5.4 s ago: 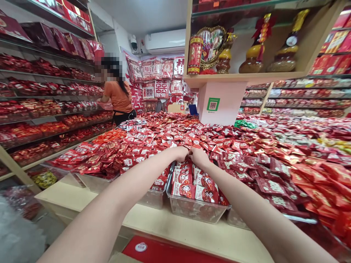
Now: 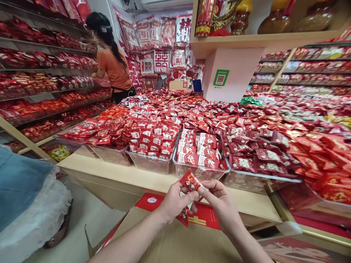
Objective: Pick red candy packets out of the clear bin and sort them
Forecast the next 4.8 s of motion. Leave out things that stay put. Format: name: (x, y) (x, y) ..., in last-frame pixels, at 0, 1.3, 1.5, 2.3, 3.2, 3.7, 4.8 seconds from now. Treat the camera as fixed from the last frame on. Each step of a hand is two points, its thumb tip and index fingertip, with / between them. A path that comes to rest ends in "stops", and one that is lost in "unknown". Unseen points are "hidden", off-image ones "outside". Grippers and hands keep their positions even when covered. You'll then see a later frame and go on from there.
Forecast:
red and white candy packet: (190, 183) (204, 123) (198, 125) hidden hidden hidden hidden
red and white candy packet: (184, 213) hidden hidden hidden hidden hidden (179, 161)
left hand: (197, 190)/(195, 187) (187, 132)/(188, 132) (184, 137)/(186, 134) (184, 130)/(184, 129) (183, 134)/(185, 130) (185, 132)/(185, 131) (180, 154)/(174, 142)
right hand: (202, 188)/(204, 189) (212, 122)/(210, 119) (203, 123)/(202, 121) (191, 130)/(192, 130) (190, 130)/(192, 127) (192, 132)/(194, 132) (188, 161)/(186, 154)

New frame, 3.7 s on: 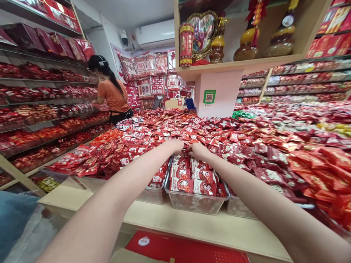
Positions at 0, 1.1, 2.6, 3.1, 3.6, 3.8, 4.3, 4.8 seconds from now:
red and white candy packet: hidden (169, 195) (200, 145) (196, 145) (194, 146) (196, 145) (197, 154) (196, 158)
left hand: (179, 154)/(180, 152) (169, 187)/(163, 172) (201, 246)/(208, 242) outside outside outside outside outside
right hand: (187, 154)/(189, 152) (178, 195)/(178, 184) (205, 146)/(205, 144) (199, 146)/(201, 145) (197, 149)/(199, 147) (198, 146)/(201, 146) (204, 153)/(203, 154) (201, 156)/(203, 157)

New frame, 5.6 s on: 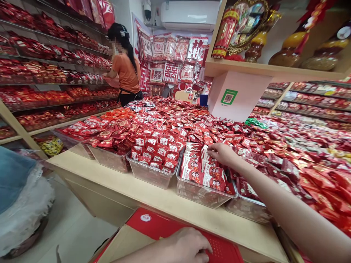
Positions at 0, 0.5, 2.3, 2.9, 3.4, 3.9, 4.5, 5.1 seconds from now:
bunch of red and white candy packets: hidden hidden hidden hidden hidden outside (189, 215) (191, 214)
left hand: (205, 260)/(212, 256) (206, 260)/(213, 257) outside unknown
right hand: (209, 151)/(207, 151) (198, 151)/(199, 153) unknown

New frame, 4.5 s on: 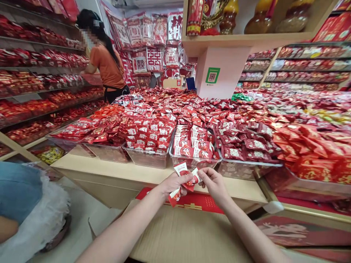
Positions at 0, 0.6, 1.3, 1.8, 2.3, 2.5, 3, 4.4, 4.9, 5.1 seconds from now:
bunch of red and white candy packets: (181, 180) (183, 180) (174, 183) (177, 177) (174, 175) (174, 176) (179, 180) stops
red and white candy packet: (194, 178) (196, 178) (190, 180) (192, 182) (192, 179) (193, 178) (191, 181) (198, 132) stops
left hand: (194, 175)/(193, 178) (198, 188)/(196, 180) (189, 178)/(190, 182) (191, 175)/(186, 176) (190, 174)/(182, 175) (188, 174)/(181, 175) (192, 183)/(185, 181) (187, 181)/(182, 179) stops
right hand: (200, 172)/(200, 176) (198, 172)/(200, 176) (197, 181)/(194, 176) (196, 176)/(199, 185) (198, 174)/(199, 184) (200, 172)/(199, 182) (192, 180)/(190, 173) (203, 130)/(202, 128) (203, 131)/(203, 131) (203, 138)/(204, 138)

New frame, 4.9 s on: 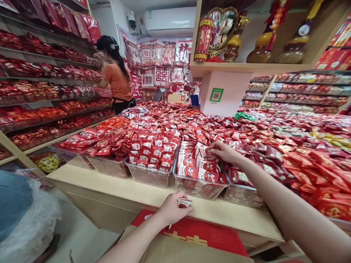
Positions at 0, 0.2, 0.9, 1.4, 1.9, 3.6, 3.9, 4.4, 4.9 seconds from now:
bunch of red and white candy packets: (184, 203) (185, 204) (186, 205) (186, 206) (186, 207) (192, 209) (194, 205) (195, 208) (198, 204)
right hand: (210, 150)/(210, 150) (209, 157)/(211, 157) (210, 159)/(209, 155) (208, 158)/(208, 159) (214, 164)/(212, 165) (197, 210)/(196, 212) (202, 205)/(205, 211) (204, 204)/(206, 209) (206, 202)/(206, 205)

